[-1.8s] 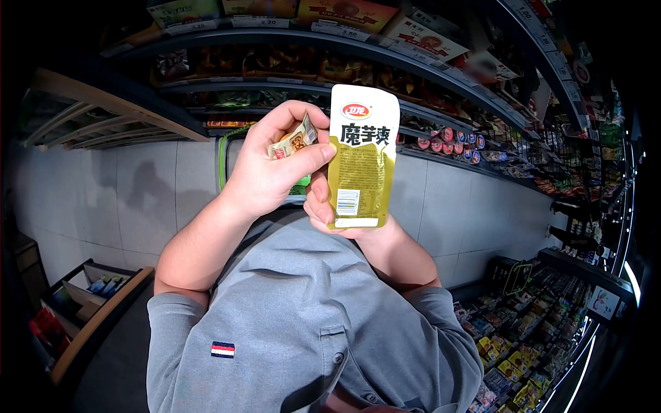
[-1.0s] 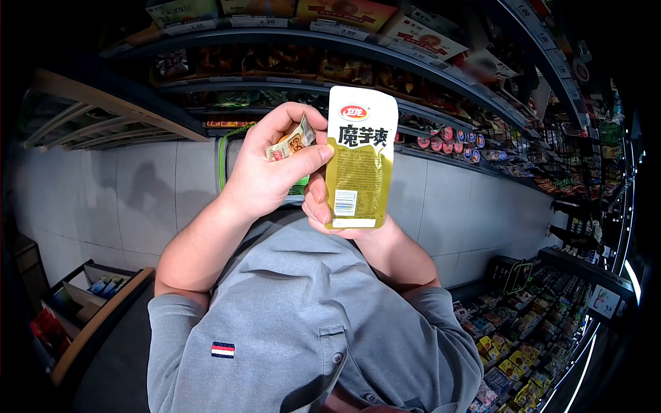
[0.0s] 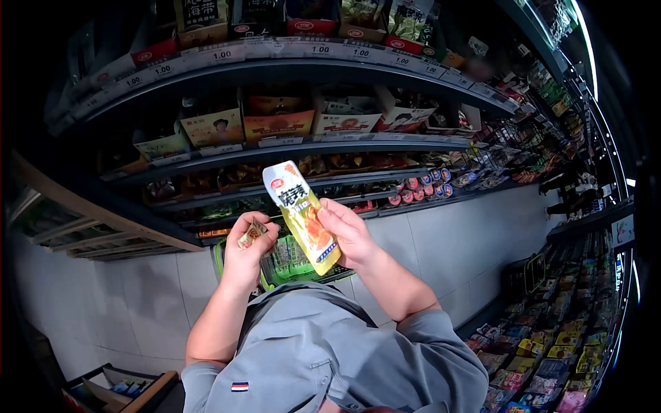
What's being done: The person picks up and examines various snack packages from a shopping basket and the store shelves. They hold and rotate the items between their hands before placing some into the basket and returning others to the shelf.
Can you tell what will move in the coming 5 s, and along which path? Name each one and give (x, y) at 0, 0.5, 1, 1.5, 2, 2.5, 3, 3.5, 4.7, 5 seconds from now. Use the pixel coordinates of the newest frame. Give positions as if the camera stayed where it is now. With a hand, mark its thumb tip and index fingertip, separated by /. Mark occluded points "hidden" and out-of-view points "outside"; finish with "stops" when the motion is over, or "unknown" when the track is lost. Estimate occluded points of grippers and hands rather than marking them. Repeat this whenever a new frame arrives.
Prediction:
yellow and white konjac snack pouch: (302, 216) outside (399, 21) (393, 4) hidden hidden hidden hidden hidden hidden
small vacuum-packed egg snack: (252, 233) (239, 260) (235, 262) (235, 255) (223, 258) (232, 269) (268, 298) (295, 334) (224, 319) (203, 310)
left hand: (273, 233)/(266, 222) (253, 263)/(249, 246) (224, 257)/(240, 240) (245, 264)/(224, 239) (209, 249)/(229, 250) (215, 256)/(242, 269) (267, 311)/(260, 292) (291, 343)/(284, 334) (218, 319)/(223, 309) (199, 309)/(205, 302)
right hand: (325, 205)/(312, 209) (404, 13)/(407, 3) (396, 10)/(409, 16) (388, 15)/(407, 16) (240, 267)/(229, 233) (242, 268)/(245, 274) (281, 301)/(284, 308) (302, 343)/(307, 343) (236, 324)/(235, 319) (217, 313)/(214, 303)

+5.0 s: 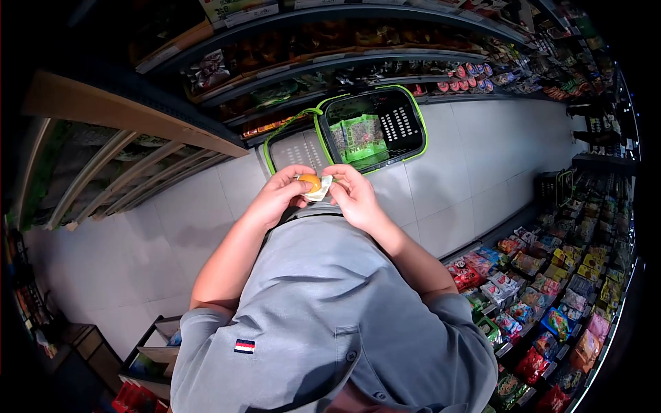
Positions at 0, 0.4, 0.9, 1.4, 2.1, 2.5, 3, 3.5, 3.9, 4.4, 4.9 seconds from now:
small vacuum-packed egg snack: (314, 186) (327, 176) (397, 155) (422, 151) (409, 172) (390, 177) (369, 171) (384, 170) (400, 164) (396, 168) (379, 172)
left hand: (311, 184)/(315, 175) (329, 176)/(327, 168) (393, 153)/(391, 144) (419, 159)/(414, 142) (389, 163)/(395, 161) (386, 191)/(378, 168) (361, 184)/(357, 164) (376, 185)/(373, 166) (391, 177)/(386, 163) (390, 183)/(386, 175) (378, 183)/(373, 174)
right hand: (333, 186)/(327, 174) (339, 173)/(338, 160) (404, 157)/(400, 139) (431, 155)/(426, 135) (423, 169)/(422, 169) (407, 173)/(403, 172) (393, 172)/(384, 166) (389, 179)/(385, 160) (402, 174)/(401, 160) (398, 177)/(396, 163) (384, 175)/(377, 166)

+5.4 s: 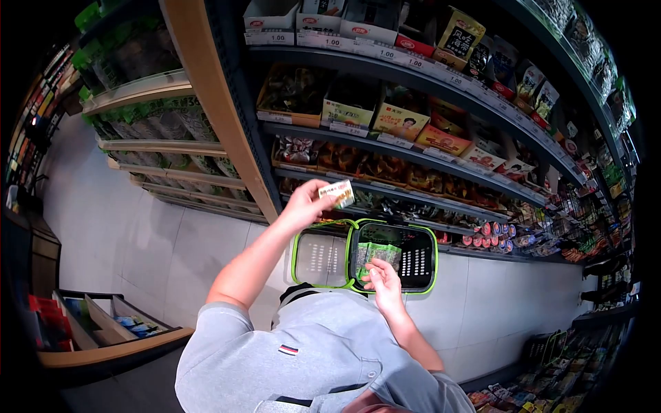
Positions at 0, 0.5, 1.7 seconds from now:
left hand: (334, 197)/(332, 190) (297, 108)/(296, 96) (273, 332)/(267, 333)
right hand: (372, 271)/(372, 261) (369, 276)/(369, 270) (397, 305)/(398, 307)

